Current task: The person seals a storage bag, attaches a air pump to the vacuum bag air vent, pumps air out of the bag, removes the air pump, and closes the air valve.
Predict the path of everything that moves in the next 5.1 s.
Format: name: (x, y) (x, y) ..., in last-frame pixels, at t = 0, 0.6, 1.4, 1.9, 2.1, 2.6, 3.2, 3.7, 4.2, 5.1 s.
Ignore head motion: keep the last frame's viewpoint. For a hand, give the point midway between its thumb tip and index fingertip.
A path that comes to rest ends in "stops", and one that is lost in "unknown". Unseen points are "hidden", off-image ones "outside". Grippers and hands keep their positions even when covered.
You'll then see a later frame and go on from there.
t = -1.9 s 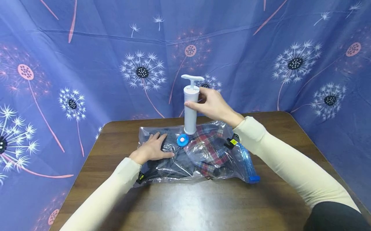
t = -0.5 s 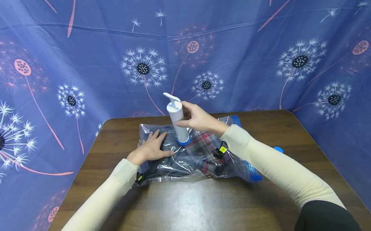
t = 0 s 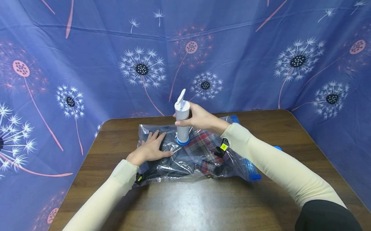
white hand air pump: (183, 118) (182, 119) (180, 118) (176, 122) (175, 123) (175, 123) (182, 114) (179, 120) stops
right hand: (178, 116) (181, 116) (178, 107) (173, 116) (172, 117) (173, 117) (182, 99) (176, 108) (174, 110) (177, 108)

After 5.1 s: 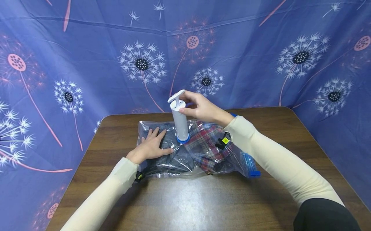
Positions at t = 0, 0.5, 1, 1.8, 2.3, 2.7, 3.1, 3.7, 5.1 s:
right hand: (178, 104) (177, 112) (178, 110) (178, 115) (180, 118) (178, 116) (179, 120) (181, 113) (178, 119)

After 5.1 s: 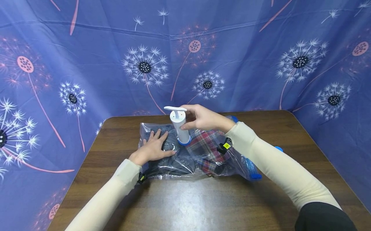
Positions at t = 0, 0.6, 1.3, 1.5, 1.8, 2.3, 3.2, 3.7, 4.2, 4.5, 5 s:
right hand: (180, 121) (181, 125) (184, 119) (184, 118) (186, 117) (185, 109) (185, 75) (185, 52) (182, 69) (183, 95) (184, 112)

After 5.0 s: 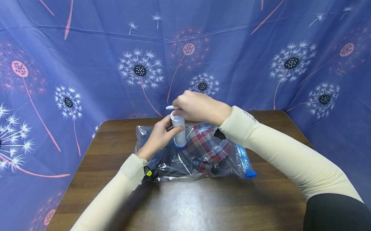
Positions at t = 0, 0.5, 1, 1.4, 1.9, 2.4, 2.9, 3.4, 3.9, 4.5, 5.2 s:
right hand: (179, 113) (176, 92) (173, 55) (171, 88) (177, 111) (176, 107) (177, 102) (180, 68) (180, 62) (177, 110) (176, 109)

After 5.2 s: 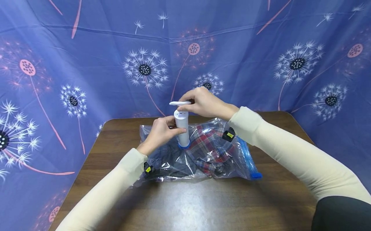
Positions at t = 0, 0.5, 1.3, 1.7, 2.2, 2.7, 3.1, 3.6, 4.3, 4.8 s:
right hand: (181, 108) (178, 72) (182, 98) (182, 113) (181, 87) (185, 67) (187, 105) (185, 109) (184, 63) (184, 106)

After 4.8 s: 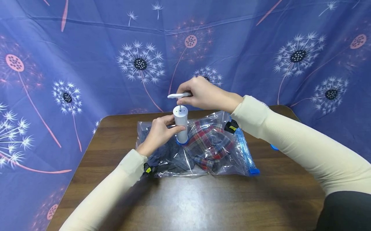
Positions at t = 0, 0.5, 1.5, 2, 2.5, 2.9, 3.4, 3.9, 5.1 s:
right hand: (180, 101) (179, 110) (180, 59) (182, 77) (183, 109) (181, 112) (179, 77) (184, 63) (184, 109)

